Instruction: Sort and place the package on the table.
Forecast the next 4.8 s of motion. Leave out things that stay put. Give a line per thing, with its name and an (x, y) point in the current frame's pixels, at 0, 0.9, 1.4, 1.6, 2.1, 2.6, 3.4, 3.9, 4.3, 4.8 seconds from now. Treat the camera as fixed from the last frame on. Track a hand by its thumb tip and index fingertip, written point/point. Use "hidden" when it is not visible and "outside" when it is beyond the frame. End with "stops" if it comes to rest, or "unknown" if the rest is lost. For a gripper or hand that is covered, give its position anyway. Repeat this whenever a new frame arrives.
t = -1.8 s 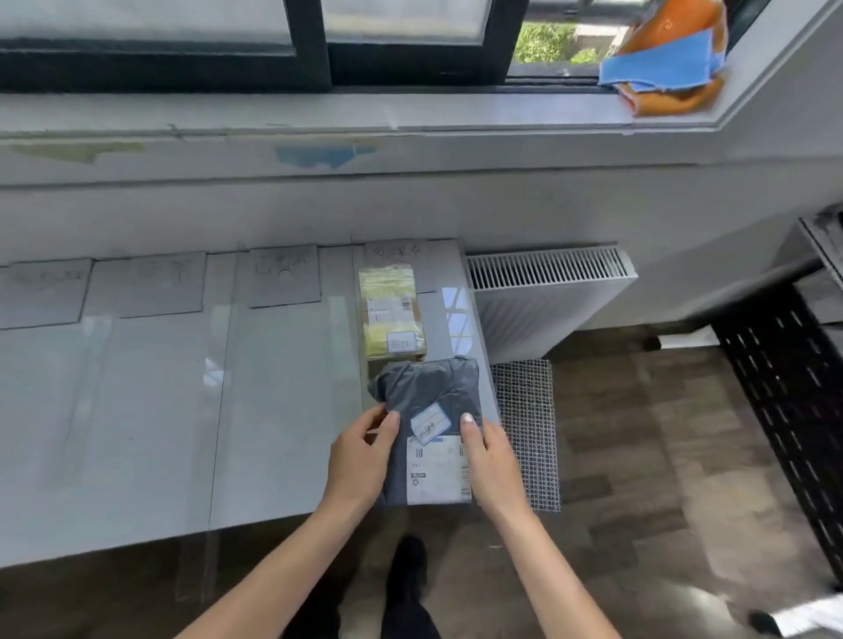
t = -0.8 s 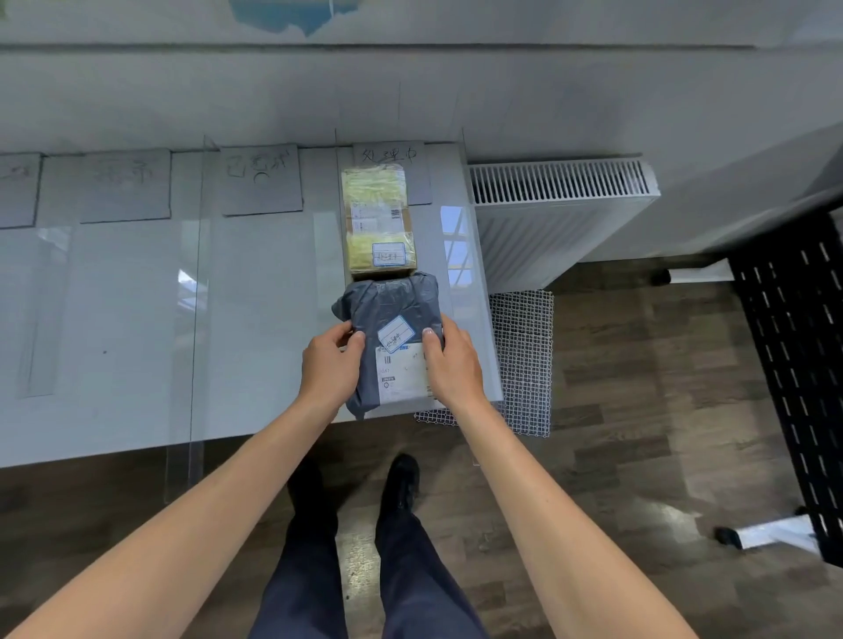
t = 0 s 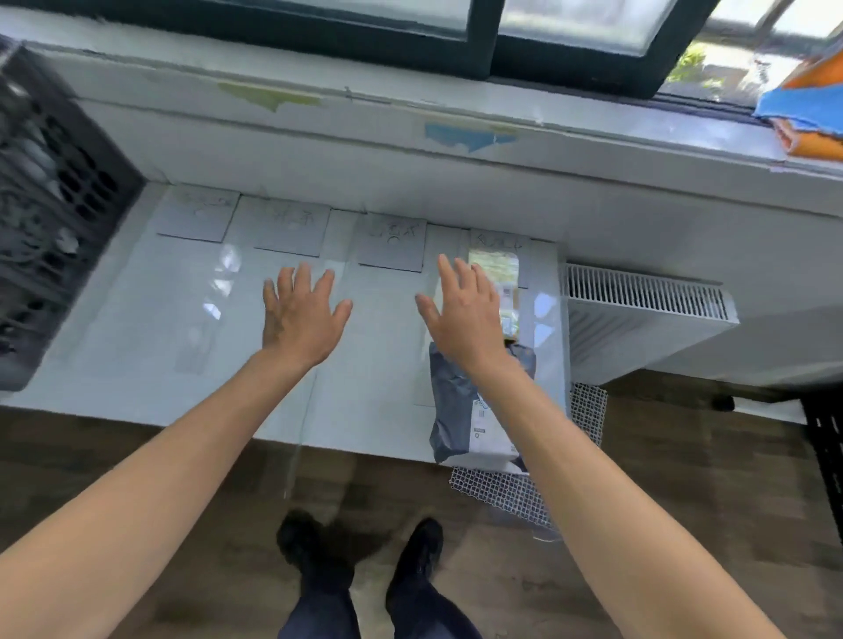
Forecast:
small narrow cardboard box: hidden hidden outside outside outside outside outside (15, 162) (214, 248) (244, 262)
left hand: (343, 297)/(323, 271) outside outside outside outside outside outside (29, 150)/(56, 154) (206, 242)/(220, 234) (230, 254)/(233, 253)
right hand: (423, 293)/(448, 255) outside outside outside outside outside outside/(11, 137) (92, 185)/(117, 172) (251, 264)/(252, 251) (274, 270)/(277, 262)

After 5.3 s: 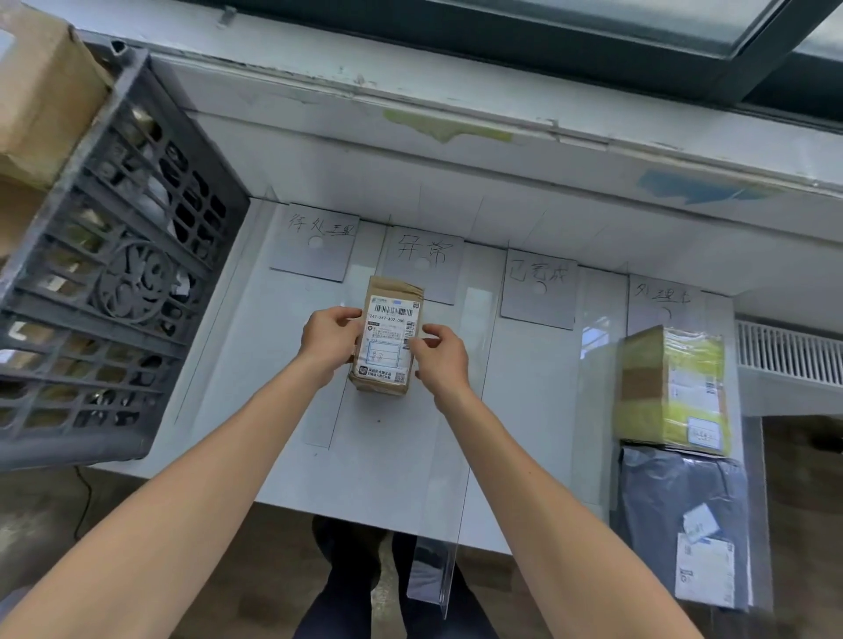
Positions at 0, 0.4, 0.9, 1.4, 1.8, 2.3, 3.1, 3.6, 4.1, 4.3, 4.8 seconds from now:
squat cardboard box with blue-edged sticker: outside outside outside outside outside outside (103, 233) (238, 315) (474, 320) (523, 318) (560, 338)
left hand: (361, 318)/(359, 312) (275, 251)/(265, 222) outside outside outside outside outside (121, 269)/(187, 281) (427, 291)/(427, 283) (487, 290)/(483, 281) (530, 318)/(523, 310)
right hand: (415, 337)/(424, 327) (315, 262)/(329, 228) outside outside outside outside (28, 297)/(166, 235) (274, 320)/(312, 295) (518, 336)/(517, 318) (576, 327)/(573, 321) (614, 348)/(612, 337)

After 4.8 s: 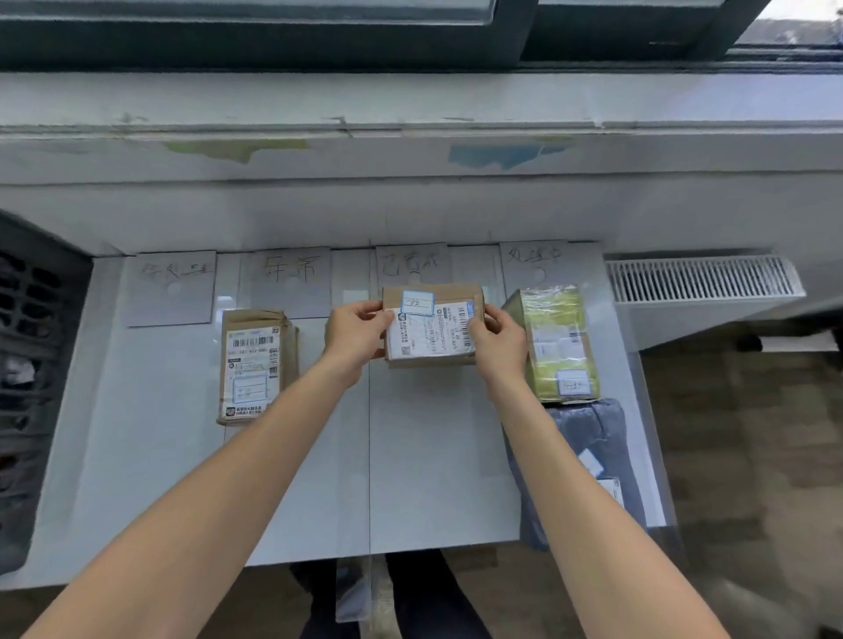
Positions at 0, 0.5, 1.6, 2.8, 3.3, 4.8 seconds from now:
squat cardboard box with blue-edged sticker: (432, 324) (415, 340) (438, 330) stops
left hand: (388, 315)/(384, 307) (372, 334)/(371, 325) outside outside outside outside
right hand: (473, 323)/(474, 312) (455, 335)/(458, 324) outside outside outside (1, 416)/outside

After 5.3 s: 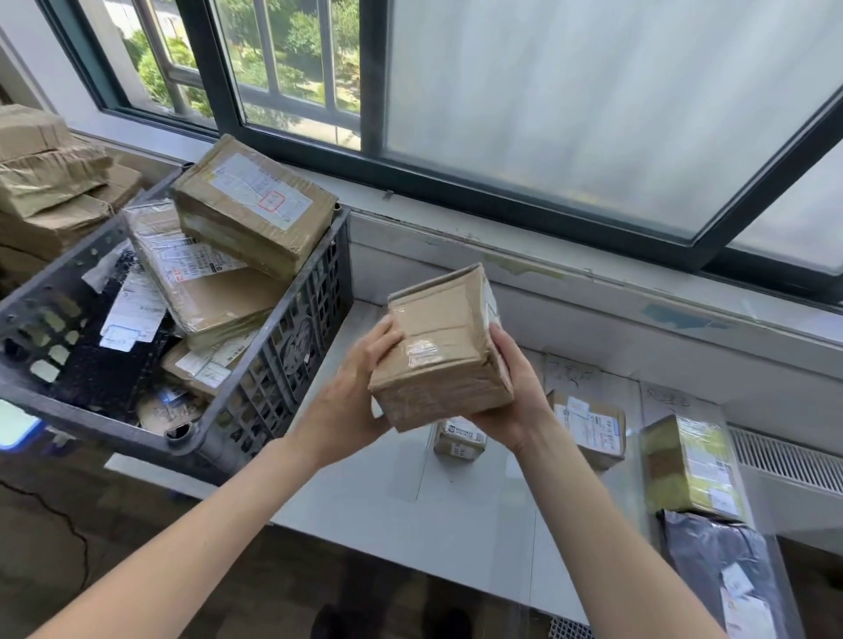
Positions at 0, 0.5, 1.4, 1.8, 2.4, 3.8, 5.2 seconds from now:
long creased cardboard box: (441, 347) (424, 373) (466, 385) (522, 399) (542, 391) (835, 463) (764, 475)
left hand: (402, 410)/(399, 335) (414, 381)/(420, 352) (441, 368)/(447, 372) (498, 378)/(506, 383) (518, 376)/(530, 372) (836, 445)/outside (676, 412)/(649, 373)
right hand: (479, 325)/(439, 336) (447, 368)/(447, 345) (489, 386)/(485, 375) (550, 400)/(543, 385) (565, 397)/(561, 379) outside (724, 423)/(723, 394)

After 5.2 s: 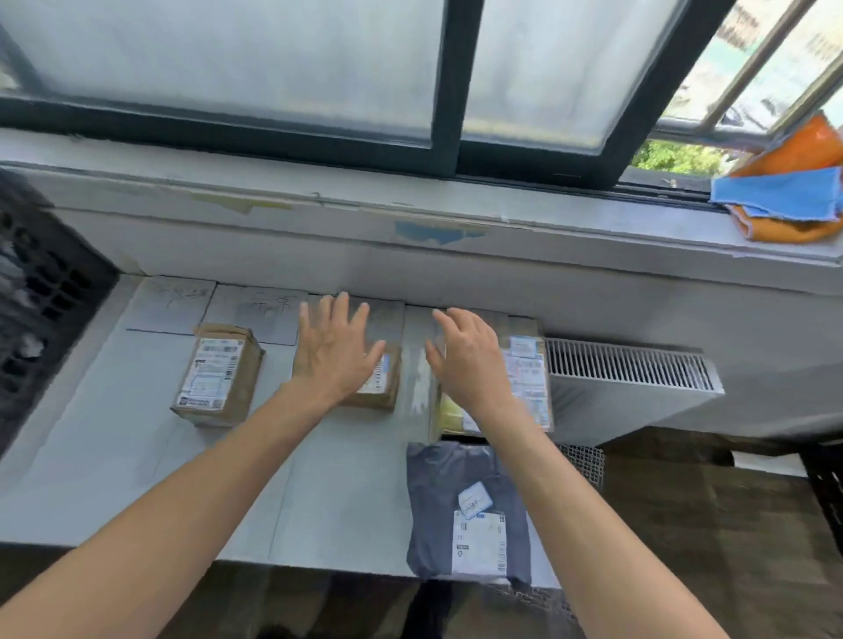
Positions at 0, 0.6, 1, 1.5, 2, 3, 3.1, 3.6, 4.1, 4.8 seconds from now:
cardboard box with red-edged sticker: outside outside outside outside outside outside outside outside (144, 256) (207, 288)
left hand: (381, 339)/(360, 301) outside outside outside outside outside outside outside (72, 234)/(105, 237) (139, 270)/(163, 261)
right hand: (430, 341)/(440, 310) outside outside outside outside outside outside outside/(21, 173) (152, 259)/(192, 258) (230, 300)/(262, 283)

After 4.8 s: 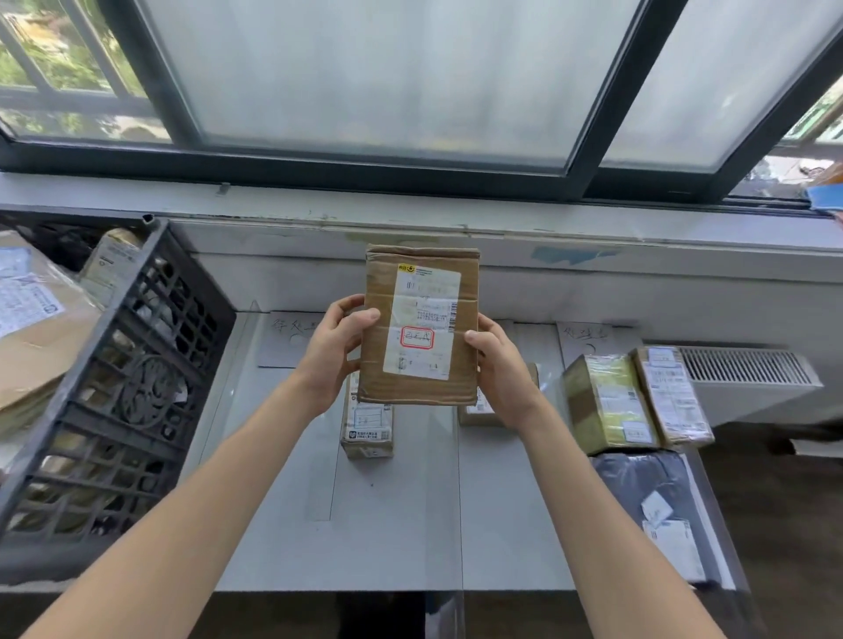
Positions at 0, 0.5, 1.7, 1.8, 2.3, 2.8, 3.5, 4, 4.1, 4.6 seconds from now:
cardboard box with red-edged sticker: (420, 325) (495, 411) (526, 490) (524, 488) (521, 485) (521, 509) hidden hidden hidden hidden
wide flat cardboard box: (37, 316) (37, 316) (37, 316) (37, 316) (37, 316) (37, 316) (37, 316) (2, 331) outside outside
left hand: (376, 314)/(372, 302) (454, 388)/(446, 375) (481, 464)/(486, 459) (479, 465)/(485, 459) (475, 459)/(466, 449) (411, 408)/(385, 372) outside outside outside outside
right hand: (461, 336)/(459, 316) (542, 419)/(532, 399) (557, 481)/(551, 465) (554, 479)/(548, 463) (552, 471)/(557, 454) (465, 400)/(471, 376) outside (21, 306)/(68, 285) (14, 298)/(52, 289) (4, 224)/(48, 229)

